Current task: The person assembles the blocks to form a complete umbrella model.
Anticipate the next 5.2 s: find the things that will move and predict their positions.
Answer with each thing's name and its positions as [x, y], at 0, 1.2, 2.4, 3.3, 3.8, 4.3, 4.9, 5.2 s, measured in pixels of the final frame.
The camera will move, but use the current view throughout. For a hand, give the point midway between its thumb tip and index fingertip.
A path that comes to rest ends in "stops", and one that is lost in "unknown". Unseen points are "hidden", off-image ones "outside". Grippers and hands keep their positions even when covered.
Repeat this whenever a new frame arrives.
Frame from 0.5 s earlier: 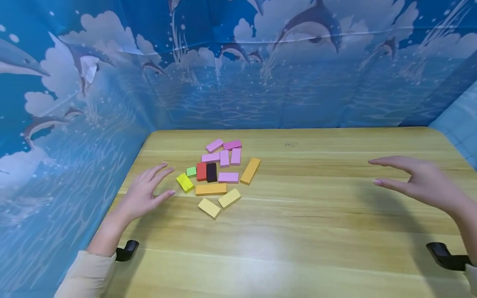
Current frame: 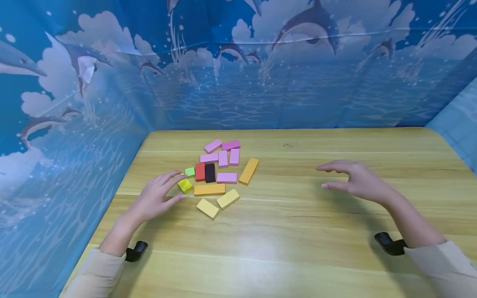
pale yellow block: [228, 199] [228, 199] [227, 199] [233, 201] [239, 201] [248, 200] [261, 201] [268, 203]
left hand: [193, 187] [206, 191] [215, 207] stops
right hand: [326, 178] [246, 193] [233, 200] [238, 203] [244, 203] [254, 203] [268, 204] [274, 205]

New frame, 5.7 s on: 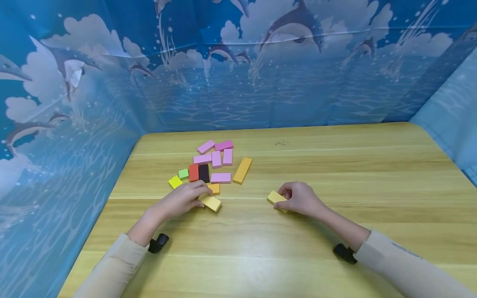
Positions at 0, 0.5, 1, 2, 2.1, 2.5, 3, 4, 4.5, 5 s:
pale yellow block: [278, 200] [282, 204] [283, 211] [282, 213] [282, 213] [282, 214] [282, 213] [282, 214] stops
pale yellow block: [211, 202] [217, 197] [226, 193] [239, 189] [240, 189] [247, 188] [258, 184] [274, 188] [277, 191] [277, 194]
left hand: [217, 202] [223, 197] [231, 193] [245, 189] [246, 189] [252, 188] [265, 183] [282, 187] [285, 191] [286, 194]
right hand: [284, 201] [286, 202] [287, 206] [293, 214] [293, 216] [294, 220] [293, 221] [293, 221] [294, 221] [293, 225]

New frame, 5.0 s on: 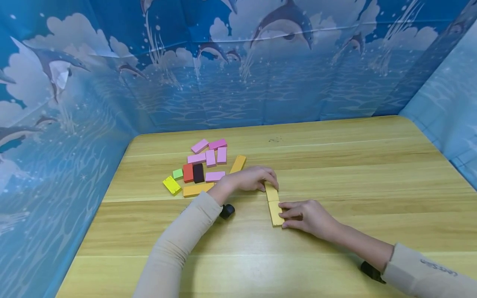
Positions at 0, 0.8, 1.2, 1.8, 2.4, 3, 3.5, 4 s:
left hand: [280, 190] [280, 192] [280, 192] [280, 190] [273, 183] [249, 176] [222, 174] [197, 177]
right hand: [287, 221] [288, 224] [288, 224] [284, 215] [281, 213] stops

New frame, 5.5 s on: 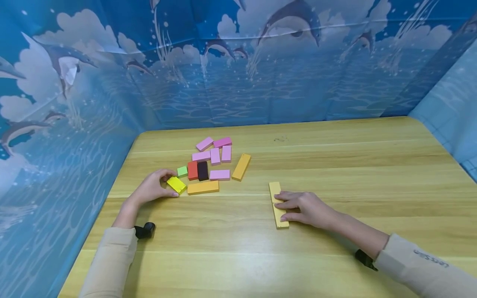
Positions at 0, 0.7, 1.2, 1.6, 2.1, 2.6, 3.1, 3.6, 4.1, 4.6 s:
bright yellow block: [177, 185] [177, 187] [177, 187] [177, 184] [186, 178] [209, 176] [223, 170] [241, 171] [252, 171] [262, 173]
left hand: [185, 185] [184, 187] [184, 186] [183, 183] [191, 177] [215, 175] [229, 169] [247, 170] [259, 169] [269, 172]

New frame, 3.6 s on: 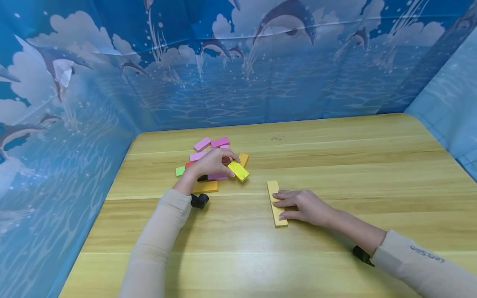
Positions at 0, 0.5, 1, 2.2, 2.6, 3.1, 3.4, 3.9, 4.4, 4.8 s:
bright yellow block: [238, 171] [250, 170] [260, 172] [268, 172] stops
left hand: [245, 169] [257, 168] [267, 171] [275, 169] [277, 168] [277, 168] [276, 168] [269, 165] [251, 162] [250, 162]

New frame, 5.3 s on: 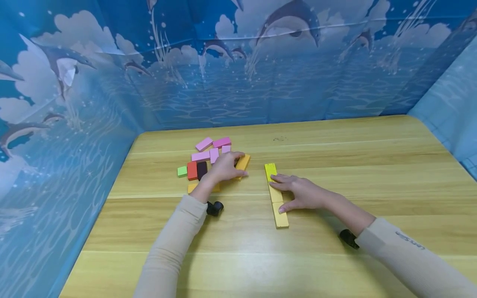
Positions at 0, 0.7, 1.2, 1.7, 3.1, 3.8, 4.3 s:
long orange block: [241, 166] [246, 164] [249, 163] [254, 164] stops
left hand: [254, 164] [256, 163] [257, 164] [262, 163] [264, 162] [260, 158] [235, 158]

